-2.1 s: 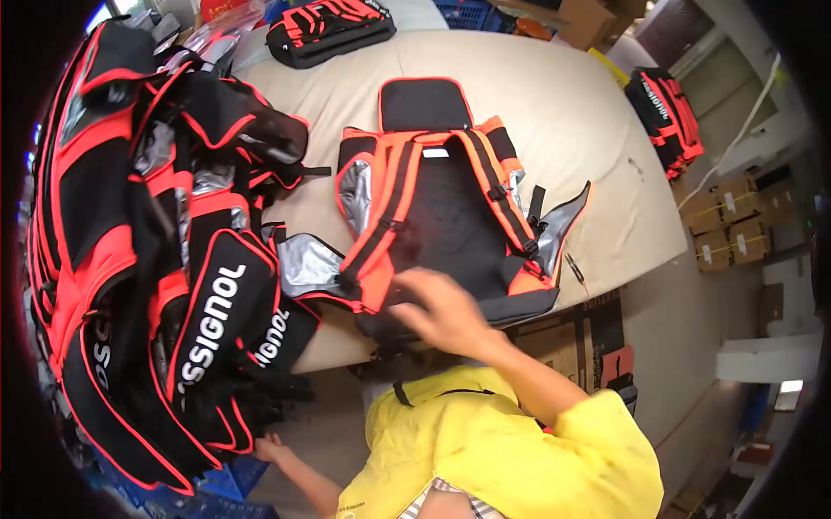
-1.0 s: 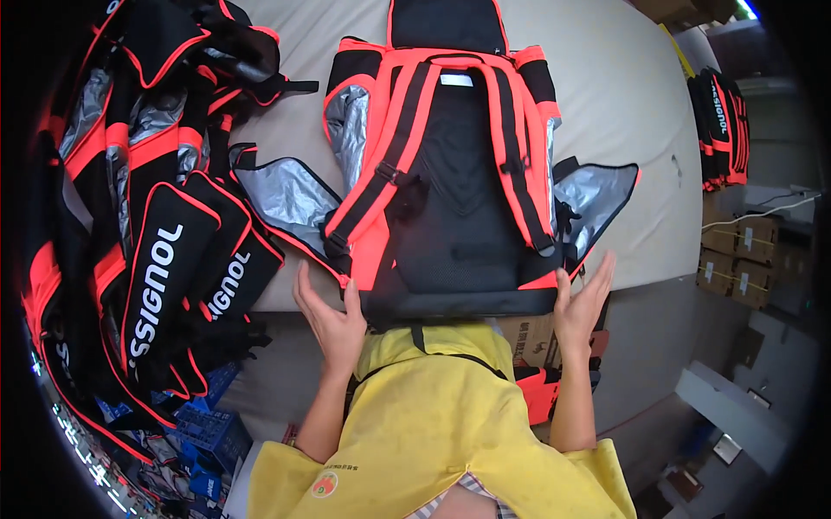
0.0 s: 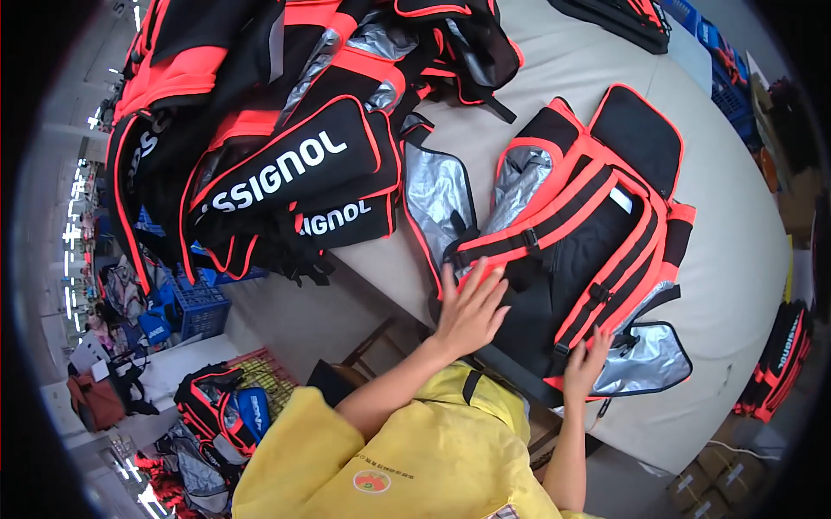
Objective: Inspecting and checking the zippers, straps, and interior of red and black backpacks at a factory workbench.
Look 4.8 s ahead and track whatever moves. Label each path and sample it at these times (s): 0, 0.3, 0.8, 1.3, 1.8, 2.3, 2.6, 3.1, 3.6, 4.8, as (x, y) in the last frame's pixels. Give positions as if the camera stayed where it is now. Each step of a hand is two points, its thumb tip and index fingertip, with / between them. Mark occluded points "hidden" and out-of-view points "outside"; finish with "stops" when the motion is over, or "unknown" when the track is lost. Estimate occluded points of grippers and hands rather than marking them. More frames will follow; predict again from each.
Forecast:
red and black backpack: (578, 247) (549, 226) (556, 226) (569, 228) (565, 221) (566, 222) (570, 227) (572, 269) (575, 253) (563, 225)
small black thread snips: (604, 407) hidden hidden hidden hidden hidden hidden (586, 423) (713, 342) (544, 181)
left hand: (501, 309)/(502, 277) (438, 246)/(414, 236) (412, 245)/(400, 235) (543, 196)/(525, 196) (521, 219)/(520, 211) (538, 238)/(537, 221) (548, 207)/(545, 174) (516, 180)/(517, 156) (544, 215)/(545, 187) (535, 229)/(548, 215)
right hand: (582, 344)/(600, 326) (515, 280)/(520, 257) (522, 350)/(537, 353) (562, 202)/(572, 199) (557, 207)/(559, 207) (557, 202)/(559, 199) (584, 237)/(589, 221) (596, 420)/(606, 424) (705, 350)/(702, 339) (536, 174)/(546, 170)

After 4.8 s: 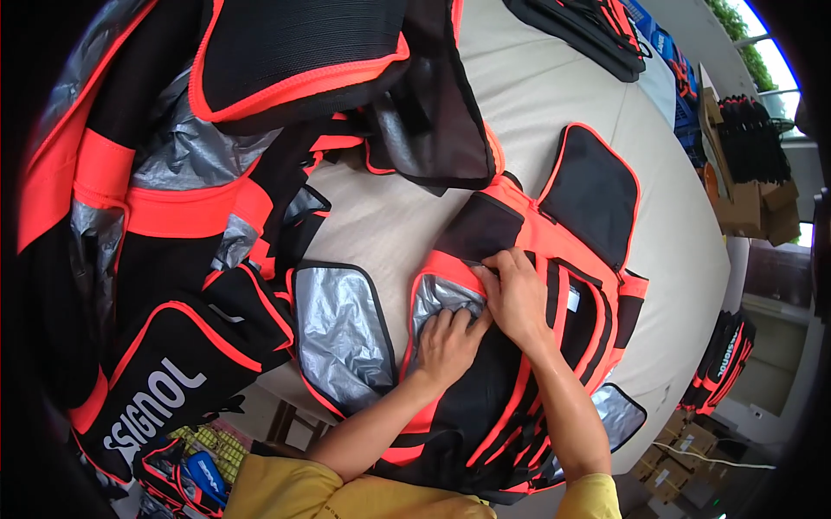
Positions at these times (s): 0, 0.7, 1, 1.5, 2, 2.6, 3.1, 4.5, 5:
red and black backpack: (513, 350) (516, 352) (515, 347) (516, 352) (512, 353) (510, 363) (512, 385) (527, 428) (519, 392)
small black thread snips: (483, 263) (493, 263) (502, 257) (458, 342) (454, 344) hidden hidden (555, 465) (555, 465)
thin orange cord: hidden hidden hidden (555, 423) (555, 423) (524, 404) (592, 452) hidden hidden
left hand: (473, 326)/(488, 309) (472, 324)/(489, 302) (477, 326)/(492, 295) (322, 352)/(305, 339) (304, 315)/(302, 303) (315, 342)/(312, 314) (404, 439)/(413, 411) (463, 438)/(431, 398) (438, 474)/(408, 439)
right hand: (478, 271)/(490, 262) (490, 272)/(501, 266) (504, 269)/(515, 257) (452, 342)/(463, 333) (449, 345)/(462, 338) (541, 402)/(547, 387) outside (569, 464)/(575, 459) (486, 447)/(523, 423)

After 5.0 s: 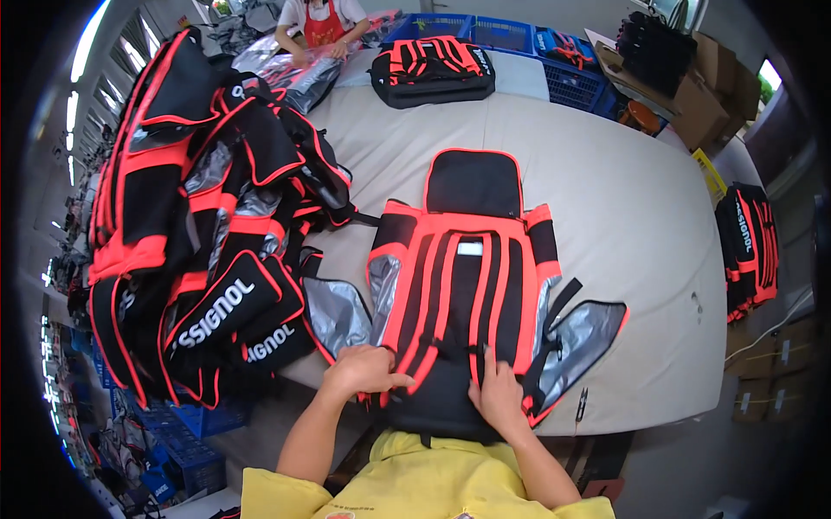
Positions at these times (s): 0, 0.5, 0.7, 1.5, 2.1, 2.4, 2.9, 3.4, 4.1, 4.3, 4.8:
red and black backpack: (457, 311) (464, 311) (462, 307) (466, 295) (465, 307) (466, 313) (465, 310) (465, 306) (466, 287) (467, 306) (467, 310)
left hand: (408, 386)/(385, 366) (461, 267)/(457, 247) (457, 270)/(458, 251) (456, 270)/(457, 252) (449, 270)/(449, 249) (446, 269)/(446, 247) (455, 271)/(454, 250) (453, 269)/(454, 251) (436, 342)/(417, 303) (425, 257)/(428, 256) (422, 266)/(444, 272)
right hand: (473, 384)/(491, 349) (521, 263)/(522, 264) (528, 237)/(533, 234) (514, 183)/(522, 181) (531, 298)/(522, 294) (531, 298)/(521, 296) (532, 293)/(526, 289) (519, 221)/(538, 205) (538, 297)/(564, 271) (535, 270)/(523, 273) (538, 282)/(518, 289)

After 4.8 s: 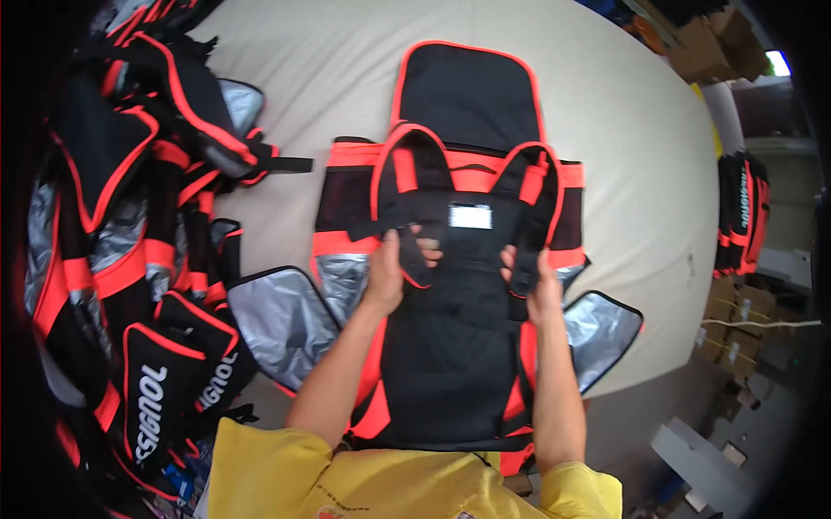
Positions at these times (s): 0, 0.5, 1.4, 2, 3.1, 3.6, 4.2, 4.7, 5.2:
red and black backpack: (454, 285) (464, 300) (484, 362) (462, 358) (474, 392) (471, 487) (474, 498) (500, 390) (485, 311)
left hand: (387, 229)/(418, 229) (442, 333)/(457, 311) (514, 243)/(511, 227) (481, 225)/(475, 214) outside/(304, 480) (316, 508)/(277, 470) (477, 499)/(478, 501) (514, 415)/(537, 400) (498, 368)/(515, 352)
right hand: (548, 248)/(517, 245) (494, 348)/(500, 316) (470, 434)/(475, 425) (513, 441)/(515, 436) (526, 376)/(525, 362) (651, 426)/(640, 424) (606, 464)/(636, 451) (590, 369)/(623, 331) (550, 379)/(562, 360)

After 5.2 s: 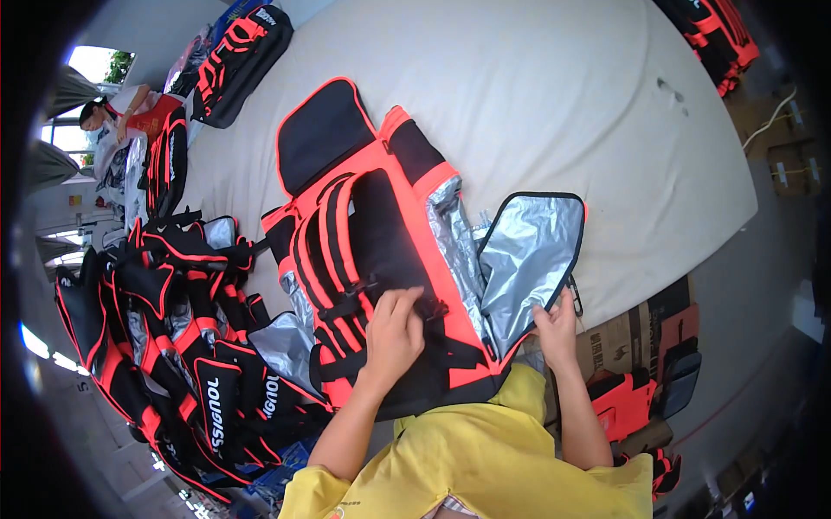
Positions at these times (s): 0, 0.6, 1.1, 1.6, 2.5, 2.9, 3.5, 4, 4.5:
red and black backpack: (383, 272) (393, 262) (395, 268) (378, 277) (388, 278) (375, 299) (367, 298) (353, 328) (389, 292)
left hand: (414, 316)/(419, 296) (421, 333)/(399, 337) (446, 245)/(416, 250) (423, 247)/(426, 249) (399, 337)/(395, 318) (436, 403)/(425, 375) (376, 395)/(354, 373) (340, 391)/(315, 380) (337, 322)/(326, 313)
right hand: (535, 310)/(550, 283) (566, 290)/(562, 289) (567, 290)/(564, 291) (564, 298)/(561, 297) (559, 276)/(553, 267) (449, 277)/(451, 252) (514, 343)/(503, 312) (504, 337)/(489, 313) (474, 280)/(491, 250)

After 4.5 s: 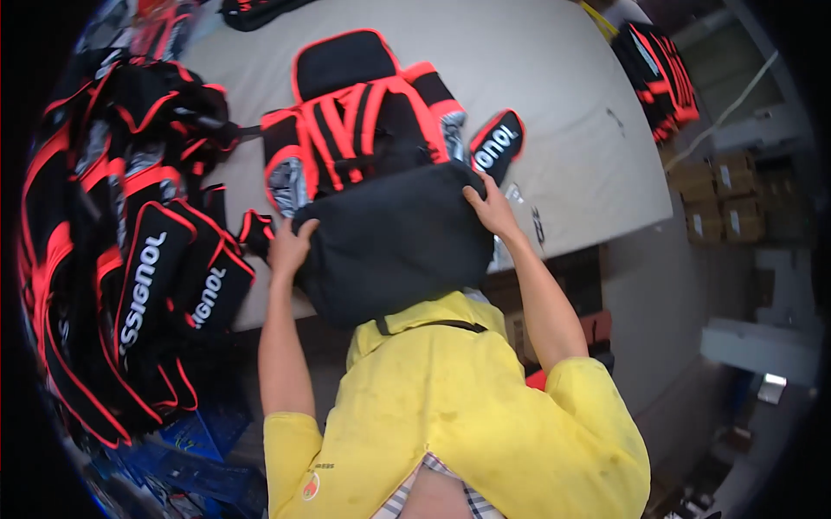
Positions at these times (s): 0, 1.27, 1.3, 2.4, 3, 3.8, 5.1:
red and black backpack: (383, 195) (334, 160) (339, 158) (375, 187) (368, 169) (372, 187) (368, 164)
left hand: (314, 220)/(295, 218) (375, 316)/(364, 312) (358, 319)/(346, 318) (318, 323)/(325, 292) (328, 265)/(312, 240) (325, 259)/(313, 237) (374, 250)/(367, 231)
right hand: (468, 192)/(479, 178) (411, 243)/(395, 191) (440, 230)/(428, 176) (508, 282)/(500, 248) (433, 243)/(451, 203) (476, 338)/(451, 327) (363, 184)/(364, 172)

